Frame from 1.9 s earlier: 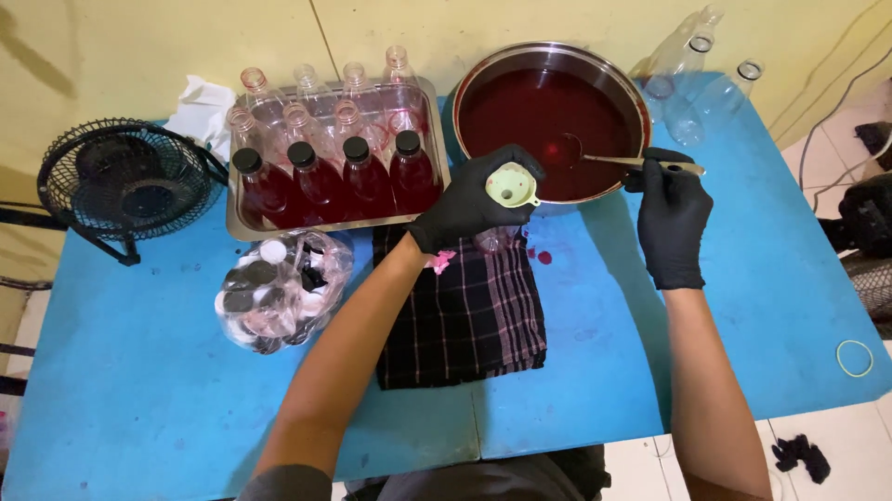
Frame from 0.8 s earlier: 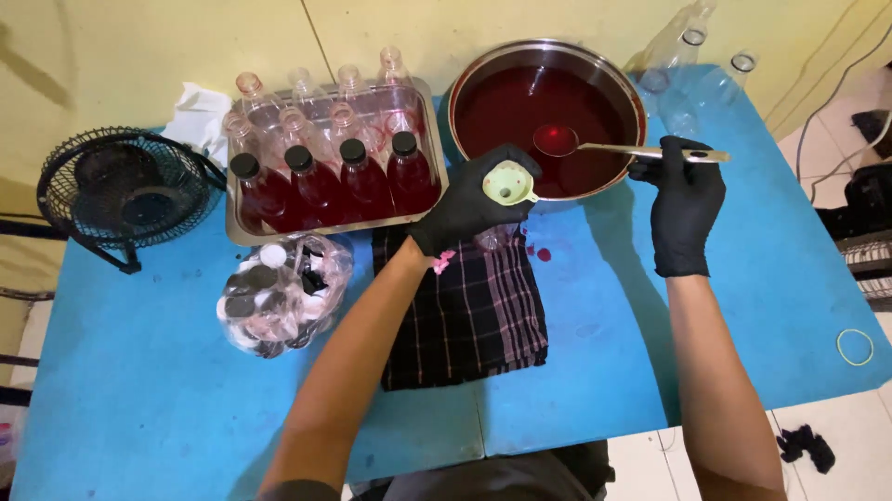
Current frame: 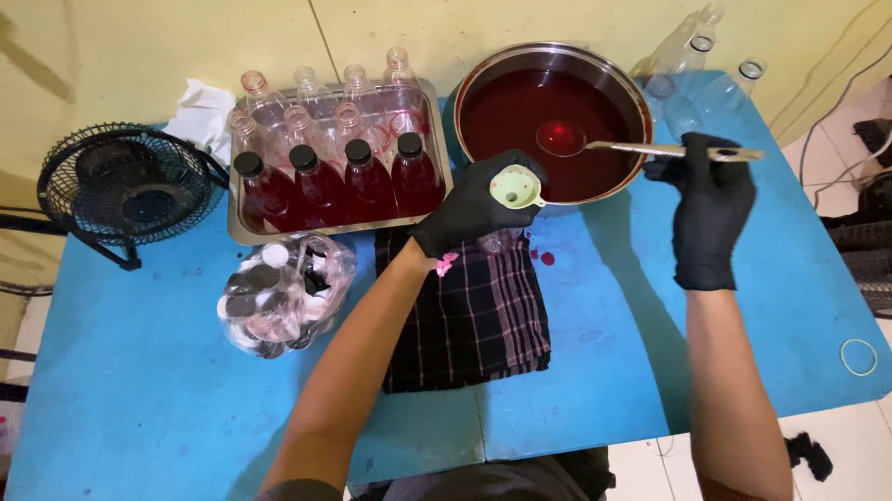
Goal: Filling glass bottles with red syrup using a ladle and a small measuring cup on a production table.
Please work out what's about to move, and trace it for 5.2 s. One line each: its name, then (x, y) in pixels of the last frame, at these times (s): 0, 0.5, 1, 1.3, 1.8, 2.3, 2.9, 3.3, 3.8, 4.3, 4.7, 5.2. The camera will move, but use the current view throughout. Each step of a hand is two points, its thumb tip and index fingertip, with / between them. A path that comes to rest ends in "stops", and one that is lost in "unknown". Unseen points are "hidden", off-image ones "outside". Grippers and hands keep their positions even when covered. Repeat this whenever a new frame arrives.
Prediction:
steel ladle: (643, 147) (661, 138) (652, 155) (648, 164) (633, 188) (660, 133) (603, 169) (593, 168) stops
right hand: (691, 140)/(683, 139) (725, 121)/(712, 133) (716, 149)/(702, 148) (715, 163)/(699, 158) (694, 205)/(688, 196) (717, 126)/(706, 131) (638, 161)/(624, 161) (624, 164)/(613, 178) (623, 168)/(608, 181) (629, 167)/(616, 175) (633, 165)/(621, 169) (631, 169)/(620, 169)

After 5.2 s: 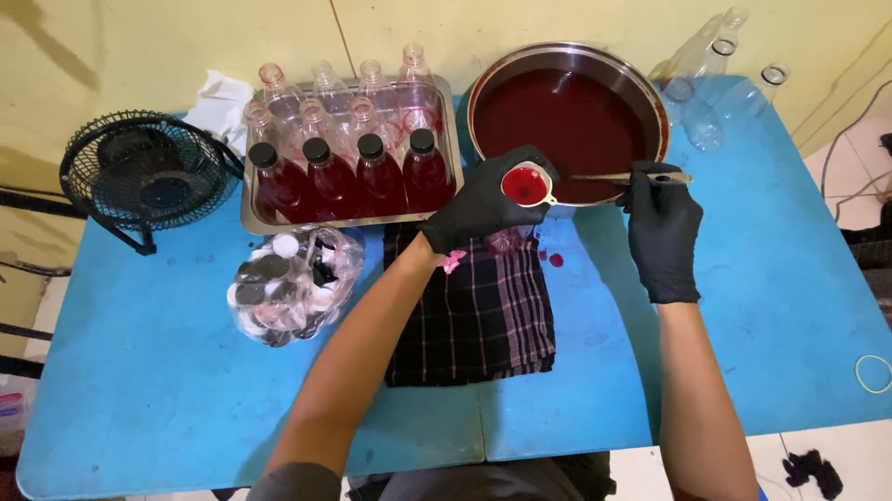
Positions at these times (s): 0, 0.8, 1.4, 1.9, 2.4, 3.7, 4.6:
right hand: (645, 172)/(634, 172) (640, 166)/(619, 198) (643, 173)/(630, 175) (642, 174)/(627, 179) (627, 171)/(613, 201) (640, 173)/(625, 185) (634, 175)/(617, 197)

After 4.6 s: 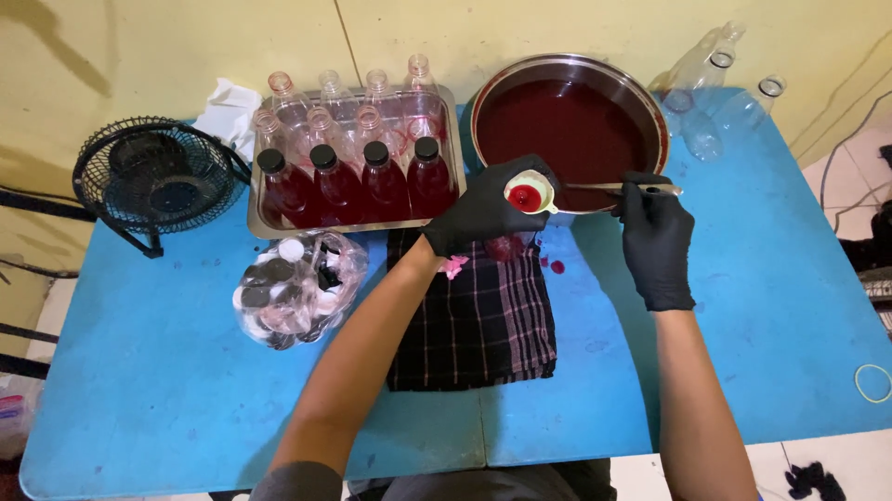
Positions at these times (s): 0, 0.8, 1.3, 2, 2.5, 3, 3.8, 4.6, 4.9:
steel ladle: (602, 185) (604, 192) (608, 186) (619, 174) (678, 146) (661, 159) (631, 211) (617, 177) (600, 182)
right hand: (634, 184)/(617, 205) (638, 184)/(621, 200) (646, 182)/(633, 185) (662, 172)/(652, 171) (739, 132)/(730, 138) (723, 145)/(711, 150) (686, 234)/(669, 234) (651, 169)/(635, 185) (629, 181)/(617, 185)

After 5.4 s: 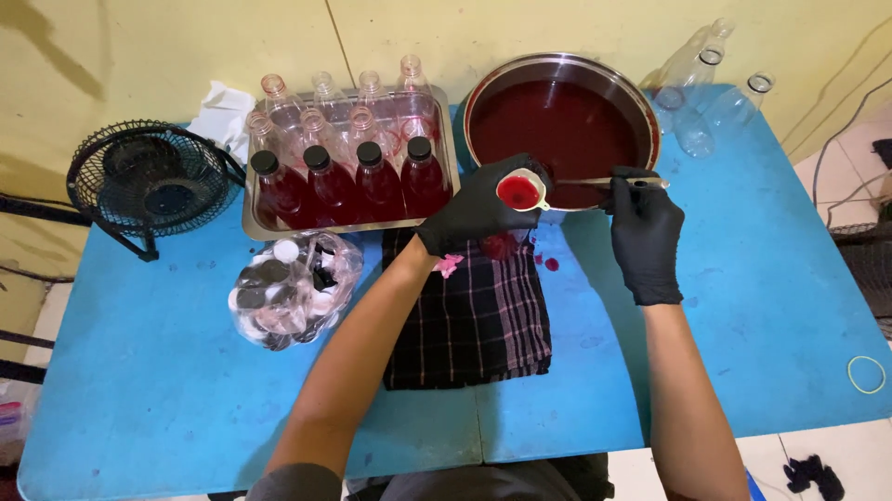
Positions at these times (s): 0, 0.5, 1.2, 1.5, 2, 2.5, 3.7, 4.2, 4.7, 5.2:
steel ladle: (592, 181) (588, 183) (591, 183) (590, 188) (596, 189) (597, 179) (607, 179) (605, 179) (611, 173) (625, 168)
left hand: (549, 217)/(545, 187) (550, 219)/(548, 181) (548, 225)/(543, 185) (552, 223)/(544, 186) (550, 220)/(543, 185) (550, 225)/(542, 183) (551, 228)/(552, 145) (554, 219)/(552, 173) (545, 217)/(545, 183) (554, 216)/(548, 175)
right hand: (619, 171)/(605, 197) (615, 177)/(601, 197) (620, 180)/(608, 174) (620, 184)/(609, 193) (628, 181)/(614, 202) (633, 176)/(618, 174) (648, 176)/(635, 171) (642, 176)/(632, 171) (645, 170)/(632, 171) (670, 165)/(659, 164)

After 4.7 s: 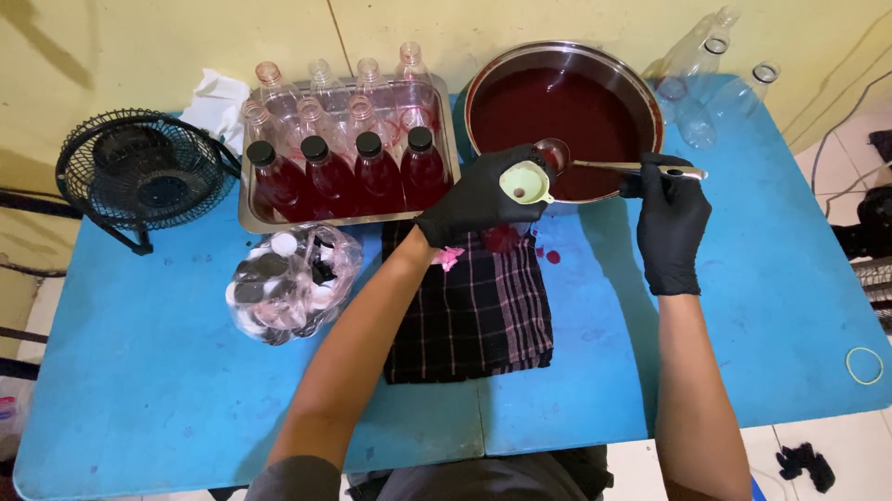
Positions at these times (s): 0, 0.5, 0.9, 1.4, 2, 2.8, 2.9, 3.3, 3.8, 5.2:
steel ladle: (615, 164) (629, 160) (633, 161) (664, 143) (671, 154) (633, 193) (620, 206) (680, 125) (621, 162) (606, 178)
right hand: (650, 161)/(636, 162) (674, 156)/(663, 155) (677, 164)/(667, 159) (719, 135)/(712, 140) (740, 145)/(727, 151) (689, 213)/(685, 206) (674, 239)/(661, 232) (743, 123)/(736, 118) (651, 151)/(637, 165) (639, 171)/(623, 194)

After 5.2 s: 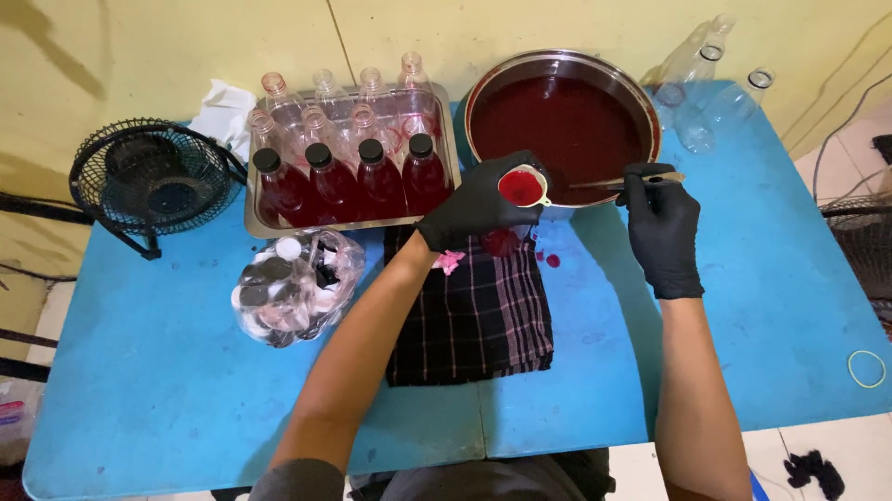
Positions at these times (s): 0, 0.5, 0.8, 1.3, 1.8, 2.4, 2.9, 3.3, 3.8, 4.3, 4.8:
steel ladle: (604, 182) (599, 184) (596, 175) (585, 181) (595, 187) (599, 185) (589, 180) (583, 182) (591, 188) (594, 184) (588, 182)
right hand: (635, 175)/(620, 198) (630, 176)/(617, 189) (623, 168)/(614, 186) (611, 177)/(600, 195) (624, 179)/(608, 193) (626, 178)/(615, 187) (618, 177)/(608, 179) (610, 179)/(602, 172) (621, 181)/(611, 177) (624, 179)/(612, 179) (617, 181)/(611, 178)

